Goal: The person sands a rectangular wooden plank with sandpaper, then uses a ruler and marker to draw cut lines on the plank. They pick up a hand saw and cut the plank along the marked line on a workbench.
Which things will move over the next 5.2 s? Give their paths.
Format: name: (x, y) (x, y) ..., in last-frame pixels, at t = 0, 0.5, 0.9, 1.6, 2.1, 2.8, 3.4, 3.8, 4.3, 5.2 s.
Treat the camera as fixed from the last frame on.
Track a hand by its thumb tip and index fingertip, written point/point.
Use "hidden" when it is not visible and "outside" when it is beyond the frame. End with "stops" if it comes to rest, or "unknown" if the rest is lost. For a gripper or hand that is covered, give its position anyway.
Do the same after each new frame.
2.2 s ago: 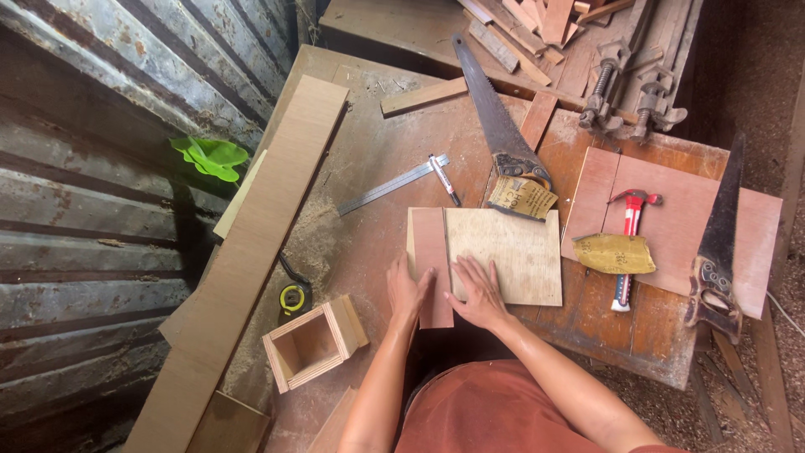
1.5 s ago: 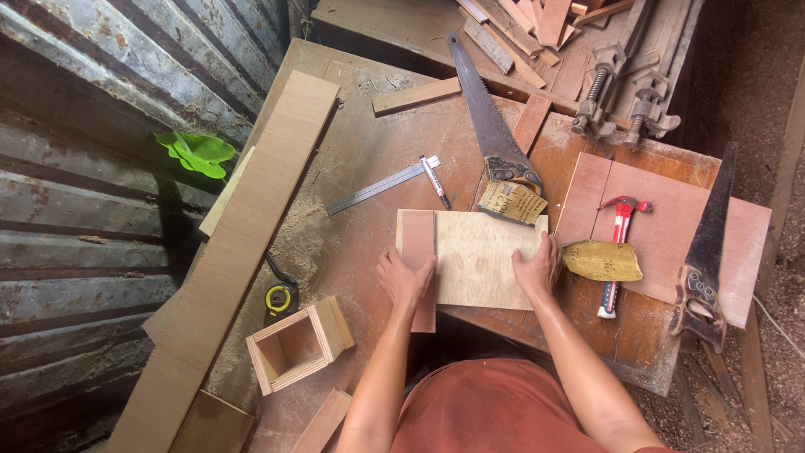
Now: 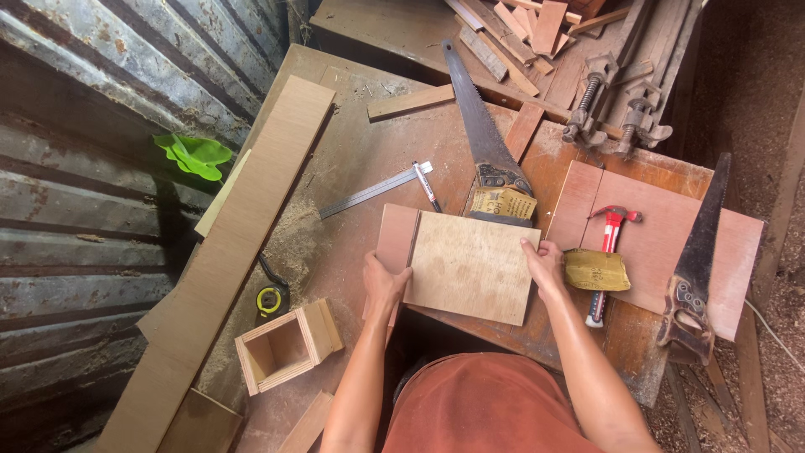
pale plywood panel: (465, 266) (470, 222) (469, 226) (489, 230) (453, 229) (469, 226) (473, 232) (476, 236) (473, 241) (475, 243)
reddish plywood strip: (394, 262) (397, 232) (396, 232) (403, 242) (415, 240) (451, 235) (454, 242) (456, 245) (452, 251) (453, 256)
left hand: (409, 269)/(375, 252) (411, 237)/(374, 215) (408, 239)/(374, 218) (400, 250)/(389, 229) (388, 242)/(361, 227) (403, 251)/(392, 231) (403, 253)/(390, 228) (402, 253)/(393, 233) (397, 261)/(387, 240) (399, 263)/(389, 242)
right hand: (524, 241)/(538, 244) (553, 207)/(560, 212) (539, 214)/(548, 210) (421, 246)/(433, 227) (477, 238)/(481, 218) (540, 226)/(547, 199) (541, 230)/(556, 203) (544, 236)/(555, 199) (534, 246)/(551, 205) (538, 253)/(545, 221)

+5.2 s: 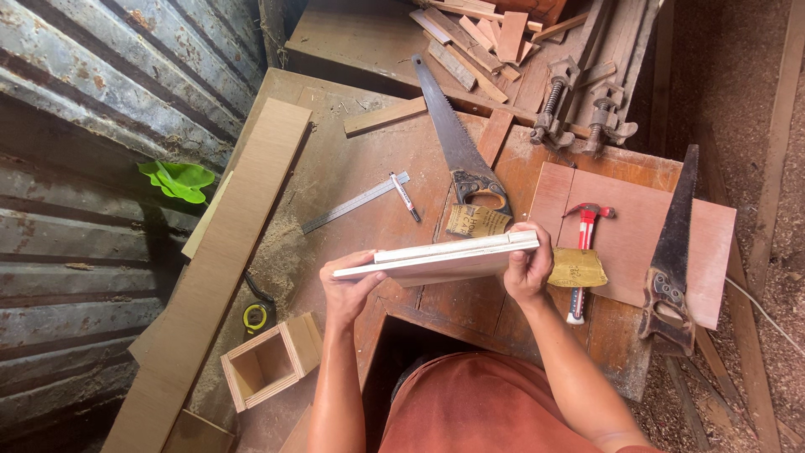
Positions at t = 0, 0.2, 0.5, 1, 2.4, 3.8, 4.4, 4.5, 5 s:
pale plywood panel: (455, 248) (459, 246) (462, 248) (464, 249) (462, 208) (452, 208) (450, 217) stops
reddish plywood strip: (436, 262) (441, 260) (443, 262) (445, 263) (449, 220) (433, 221) (432, 231) stops
left hand: (385, 272)/(374, 253) (389, 273)/(379, 254) (392, 272)/(382, 253) (393, 272)/(384, 253) (391, 232)/(384, 214) (381, 236)/(374, 218) (381, 242)/(373, 226) stops
right hand: (516, 253)/(522, 222) (520, 252)/(526, 224) (523, 254)/(529, 226) (526, 255)/(532, 226) (519, 216)/(533, 196) (507, 211)/(514, 194) (507, 222)/(514, 196) (503, 226)/(516, 187) (370, 250)/(397, 213)

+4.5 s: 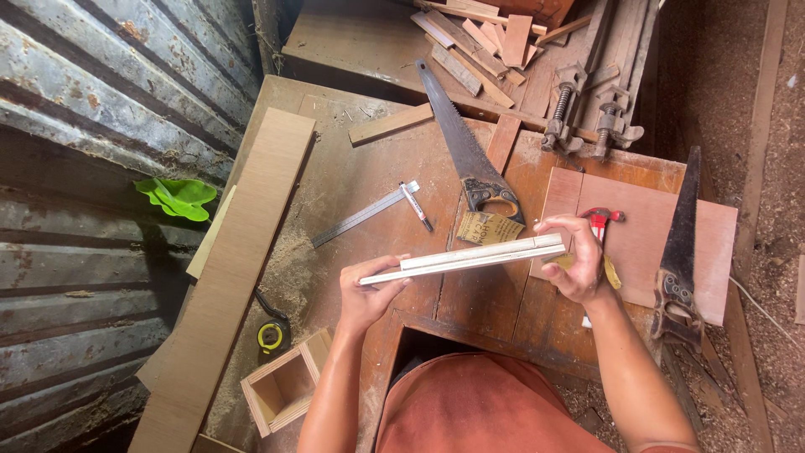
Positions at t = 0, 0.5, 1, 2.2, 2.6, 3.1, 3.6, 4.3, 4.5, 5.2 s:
white marker pen: (415, 206) (415, 206) (415, 206) (411, 201) (393, 230) (377, 251) (392, 265) (386, 266) (384, 269) (379, 264)
left hand: (408, 279)/(400, 261) (408, 283)/(400, 265) (410, 290)/(403, 269) (405, 235)/(423, 215) (406, 228)/(408, 221) (391, 280)/(395, 248) (413, 279)/(413, 251) (416, 279)/(415, 257) (412, 278)/(412, 256) (410, 275)/(408, 256)
right hand: (542, 268)/(551, 224) (404, 294)/(430, 254) (417, 293)/(432, 273) (417, 278)/(431, 256) (419, 274)/(434, 255) (421, 274)/(436, 256) (426, 278)/(439, 257) (519, 269)/(545, 200) (532, 259)/(540, 222) (534, 254)/(540, 231)

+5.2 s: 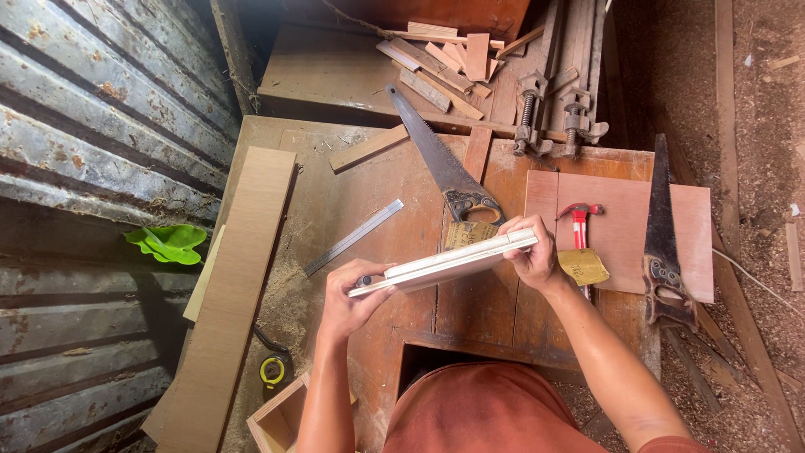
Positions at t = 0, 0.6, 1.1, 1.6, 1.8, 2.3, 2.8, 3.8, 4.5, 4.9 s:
right hand: (510, 254)/(515, 232) (467, 260)/(482, 239) (469, 250)/(488, 250) (516, 253)/(518, 231) (516, 248)/(520, 231) (515, 232)/(519, 231) (518, 247)/(520, 218) (472, 237)/(482, 251) (477, 238)/(482, 252) (440, 264)/(450, 257)

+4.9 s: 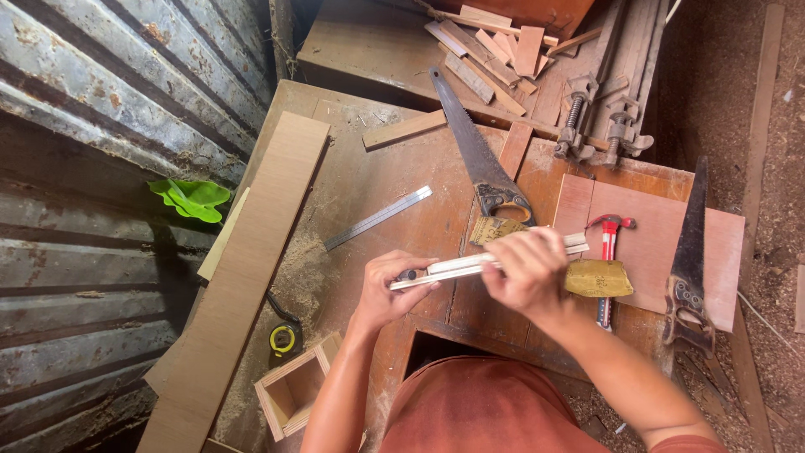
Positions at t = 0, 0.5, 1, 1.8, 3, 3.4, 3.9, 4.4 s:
white marker pen: (409, 274) (411, 276) (415, 282) (384, 259) (381, 251) (377, 247) (408, 271) (418, 270)
left hand: (436, 287)/(433, 263) (439, 288)/(433, 265) (442, 291)/(436, 267) (378, 258)/(398, 261) (374, 252)/(386, 254) (385, 252)/(381, 245) (409, 281)/(421, 260) (419, 282)/(427, 272)
right hand: (484, 258)/(491, 252) (444, 259)/(453, 263) (447, 261)/(454, 263) (453, 259)/(457, 263) (456, 257)/(461, 263) stops

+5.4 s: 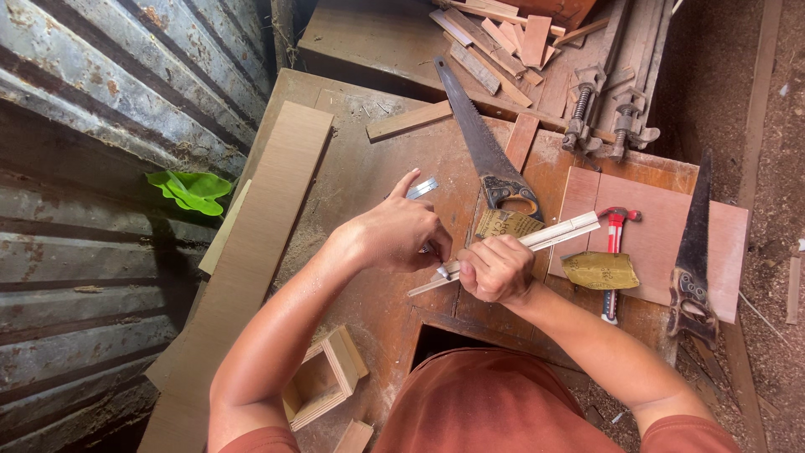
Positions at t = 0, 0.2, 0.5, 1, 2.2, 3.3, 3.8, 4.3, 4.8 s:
pale plywood panel: (523, 242) (524, 241) (523, 241) (523, 241) (523, 239) (522, 240) (520, 242) (519, 240) (499, 215)
reddish plywood strip: (503, 259) (504, 259) (504, 258) (503, 259) (505, 257) (505, 258) (503, 258) (502, 258) (472, 236)
white marker pen: (435, 262) (436, 261) (432, 256) (430, 256) (426, 253) (422, 258) (420, 263) (407, 246) (419, 273)
left hand: (432, 261)/(438, 266) (432, 261)/(435, 266) (427, 258)/(432, 261) (428, 264)/(431, 261) (424, 263)/(433, 260) (426, 270)/(433, 262) (423, 273)/(430, 265) (409, 250)/(412, 247) (443, 272)/(431, 270)
right hand: (465, 254)/(465, 257) (465, 254)/(465, 256) (465, 254)/(466, 256) (464, 254)/(466, 257) (464, 253)/(467, 257) (464, 254)/(468, 260) (465, 253)/(467, 259) (460, 254)/(466, 260) (437, 218)/(439, 214)

